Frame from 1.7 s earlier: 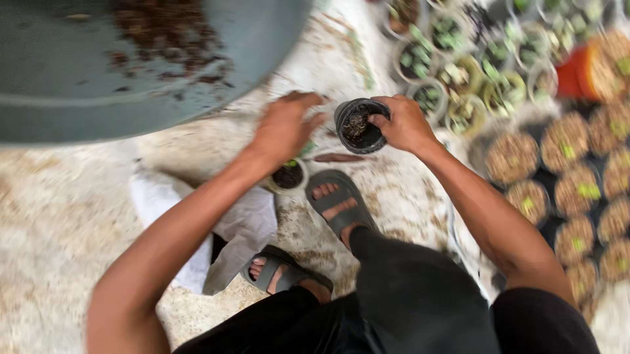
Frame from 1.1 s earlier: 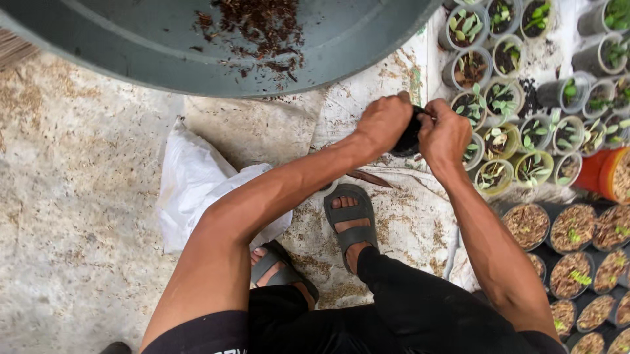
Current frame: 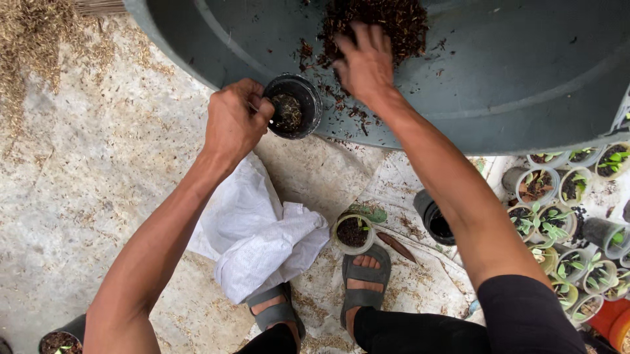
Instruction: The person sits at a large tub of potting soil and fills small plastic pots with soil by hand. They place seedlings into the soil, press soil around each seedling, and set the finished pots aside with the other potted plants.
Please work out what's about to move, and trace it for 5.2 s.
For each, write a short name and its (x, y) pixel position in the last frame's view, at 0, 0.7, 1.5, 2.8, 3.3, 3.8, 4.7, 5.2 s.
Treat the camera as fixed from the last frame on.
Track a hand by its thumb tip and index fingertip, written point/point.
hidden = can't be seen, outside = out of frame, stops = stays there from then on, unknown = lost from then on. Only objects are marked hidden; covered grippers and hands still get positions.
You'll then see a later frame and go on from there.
small black plastic pot: (290, 106) (315, 93) (311, 97) (298, 92) (312, 100) (334, 94) (294, 79) (309, 86)
left hand: (263, 103)/(263, 97) (291, 91)/(288, 83) (285, 96)/(284, 88) (271, 90)/(272, 88) (288, 95)/(287, 97) (315, 89)/(309, 91) (269, 79)/(269, 82) (285, 85)/(284, 88)
right hand: (339, 61)/(332, 34) (357, 52)/outside unknown

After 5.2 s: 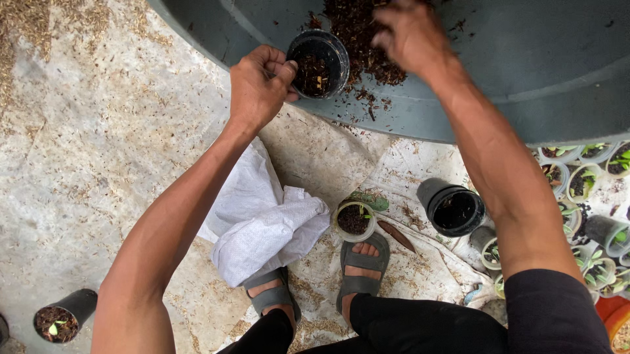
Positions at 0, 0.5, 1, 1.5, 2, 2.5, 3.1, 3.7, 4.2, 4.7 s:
small black plastic pot: (317, 65) (346, 73) (341, 74) (316, 61) (348, 78) (342, 88) (349, 91) (343, 89) (306, 36) (339, 74)
left hand: (291, 62)/(290, 66) (323, 71)/(320, 71) (318, 73)/(314, 73) (291, 66)/(288, 64) (326, 78)/(322, 82) (318, 93)/(316, 91) (327, 92)/(325, 92) (316, 92)/(316, 90) (274, 41)/(274, 39) (309, 81)/(309, 77)
right hand: (374, 45)/(375, 16) (393, 28)/(391, 12) (395, 63)/(400, 44) (372, 25)/(362, 6) (370, 54)/(366, 40) (388, 42)/(387, 22) (390, 30)/(393, 16) (382, 44)/(375, 40) (343, 66)/(335, 48) (391, 60)/(372, 44)

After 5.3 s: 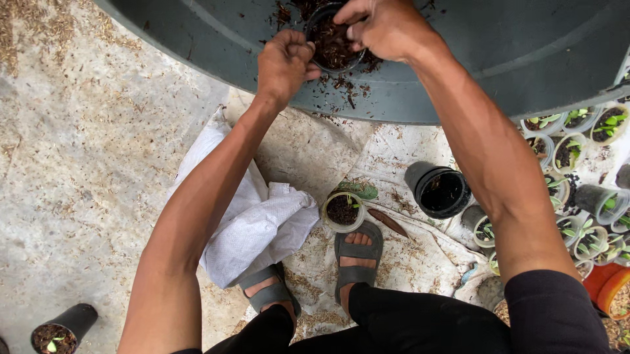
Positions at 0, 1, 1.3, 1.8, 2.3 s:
right hand: (348, 27)/(339, 14) (355, 18)/(344, 9) (368, 30)/outside (350, 22)/(351, 16) (359, 19)/(354, 17)

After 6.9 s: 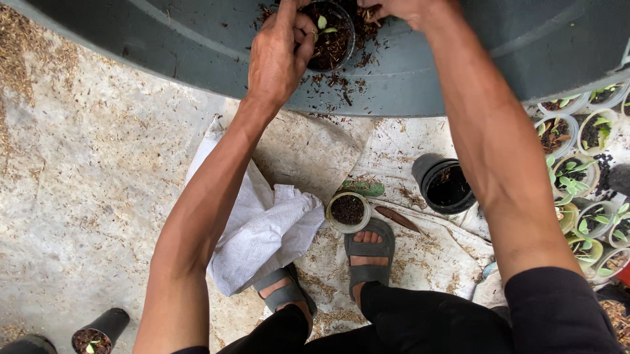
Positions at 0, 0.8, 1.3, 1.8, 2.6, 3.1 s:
left hand: (303, 37)/outside (311, 43)/(315, 15) (303, 32)/outside (306, 29)/(300, 4) (307, 23)/(302, 5) (310, 31)/outside

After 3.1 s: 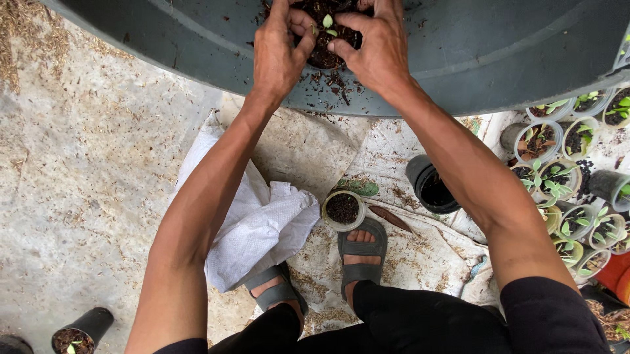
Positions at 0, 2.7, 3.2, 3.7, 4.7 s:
left hand: (310, 31)/outside (300, 16)/outside (292, 50)/(292, 19) (297, 56)/(304, 37) outside

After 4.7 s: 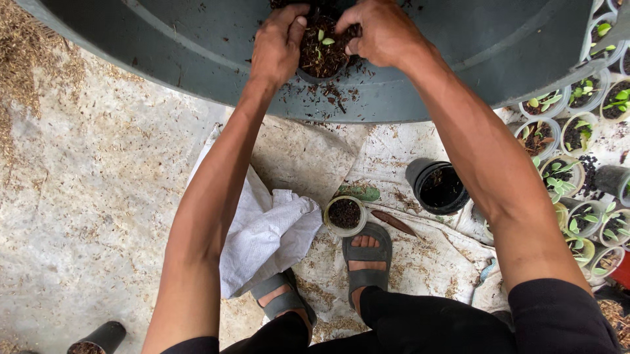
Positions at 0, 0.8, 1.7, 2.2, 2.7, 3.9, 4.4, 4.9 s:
small black plastic pot: (321, 49) (319, 52) (317, 58) (319, 48) (320, 44) (321, 57) (318, 57) (320, 63)
left hand: (302, 16)/(305, 5) (300, 49)/(303, 26) (288, 69)/(288, 37) (306, 61)/(289, 29) (316, 64)/(285, 29) (286, 67)/(310, 23) (279, 61)/(292, 29) (291, 53)/(290, 46)
right hand: (343, 49)/(339, 31) (346, 64)/(337, 61) (353, 55)/(352, 55) (360, 40)/(349, 35) (374, 47)/(375, 31) (340, 27)/(328, 26) outside unknown

